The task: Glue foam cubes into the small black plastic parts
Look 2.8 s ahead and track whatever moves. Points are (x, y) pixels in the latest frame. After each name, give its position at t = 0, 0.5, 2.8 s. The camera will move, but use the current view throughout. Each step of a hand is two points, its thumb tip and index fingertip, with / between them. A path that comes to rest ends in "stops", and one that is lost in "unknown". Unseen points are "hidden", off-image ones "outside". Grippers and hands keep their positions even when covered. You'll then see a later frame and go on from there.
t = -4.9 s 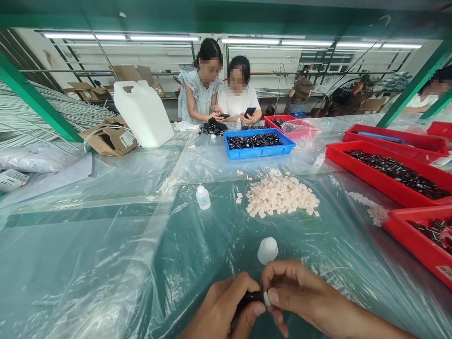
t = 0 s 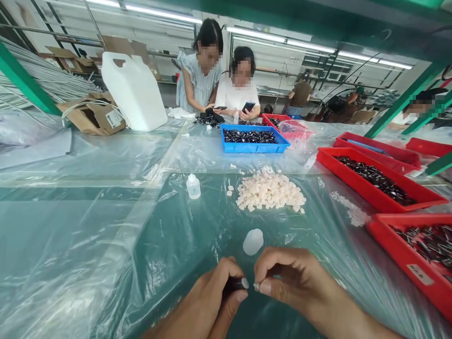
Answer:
small white foam cube: (257, 285) (250, 301) hidden
small black plastic part: (237, 283) (241, 303) hidden
left hand: (243, 285)/(242, 294) (242, 311)/(245, 316) (241, 255)/(238, 268)
right hand: (254, 295)/(259, 299) (252, 323)/(256, 307) outside/(388, 334)

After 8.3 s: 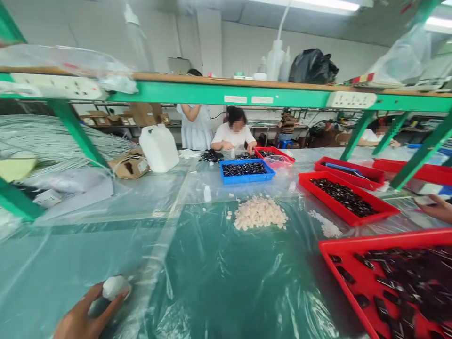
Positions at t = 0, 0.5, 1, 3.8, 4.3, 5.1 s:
small translucent glue bottle: (115, 288) (89, 297) (89, 297) (89, 297) (89, 297) (268, 321)
red plastic tray: hidden hidden (253, 200) (365, 260) stops
heap of small black plastic parts: hidden hidden (179, 256) (185, 245) (184, 255) (184, 255)
left hand: (117, 287)/(110, 289) (76, 313)/(59, 300) (153, 297)/(151, 278) (215, 274)/(225, 262) (86, 290)/(67, 276) (285, 334)/(268, 313)

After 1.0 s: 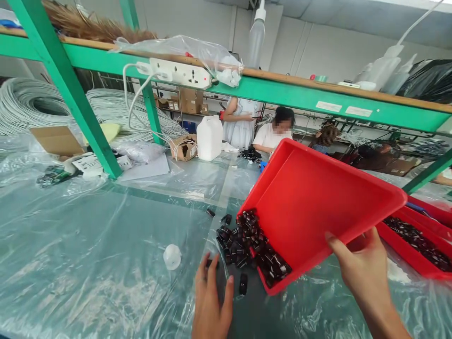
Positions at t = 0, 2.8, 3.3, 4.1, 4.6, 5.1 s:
small translucent glue bottle: (172, 256) (172, 256) (172, 256) outside outside outside
red plastic tray: (314, 212) outside stops
heap of small black plastic parts: (251, 247) (239, 235) (243, 245) stops
left hand: (226, 276)/(221, 257) (276, 274)/(286, 266) (182, 251)/(171, 235) outside (290, 269)/(282, 257) (292, 283)/(284, 276)

